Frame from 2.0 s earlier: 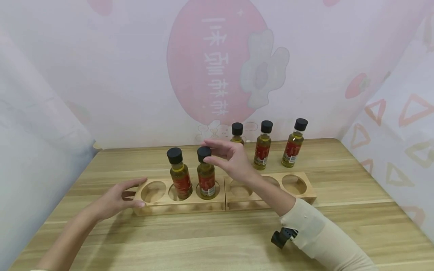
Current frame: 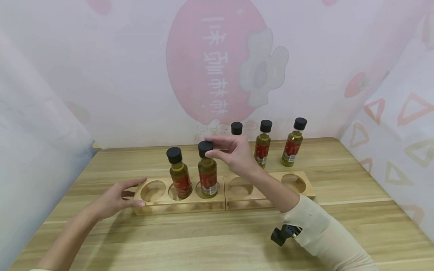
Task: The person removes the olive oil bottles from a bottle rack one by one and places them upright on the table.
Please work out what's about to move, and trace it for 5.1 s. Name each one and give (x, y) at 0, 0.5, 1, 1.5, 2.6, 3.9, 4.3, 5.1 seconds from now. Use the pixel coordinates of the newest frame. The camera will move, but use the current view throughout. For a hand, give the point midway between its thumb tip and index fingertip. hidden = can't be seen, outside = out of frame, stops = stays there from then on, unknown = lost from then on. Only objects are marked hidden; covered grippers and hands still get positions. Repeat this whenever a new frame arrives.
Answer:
olive oil bottle with black cap: (207, 172) (206, 171) (207, 165) (207, 160) (208, 149) (206, 153) stops
right hand: (198, 147) (198, 146) (199, 138) (199, 133) (198, 123) (195, 130) stops

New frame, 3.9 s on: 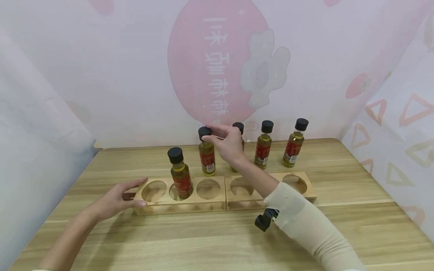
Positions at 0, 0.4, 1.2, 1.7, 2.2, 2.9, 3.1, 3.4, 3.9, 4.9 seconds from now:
left hand: (140, 189) (141, 189) (140, 189) (141, 189) (142, 190) (145, 188) (147, 189) (148, 189) (148, 190) (155, 189)
right hand: (196, 130) (196, 130) (196, 132) (196, 131) (197, 131) (197, 131) (197, 128) (186, 134) (169, 152) (167, 152)

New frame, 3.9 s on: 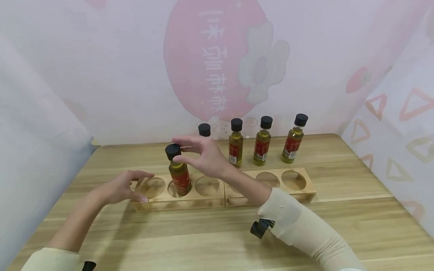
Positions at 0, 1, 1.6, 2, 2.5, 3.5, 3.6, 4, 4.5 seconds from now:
olive oil bottle with black cap: (178, 172) (179, 172) (179, 168) (181, 156) (184, 147) (179, 149) (178, 149) (176, 152) (175, 153)
right hand: (167, 149) (164, 149) (166, 143) (170, 130) (174, 121) (167, 127) (166, 128) (164, 131) (162, 131)

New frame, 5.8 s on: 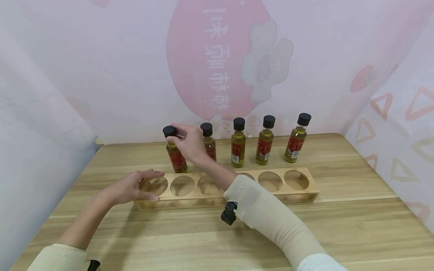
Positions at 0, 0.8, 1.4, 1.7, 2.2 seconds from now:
right hand: (161, 130) (164, 136) (208, 157) (230, 162) (252, 165)

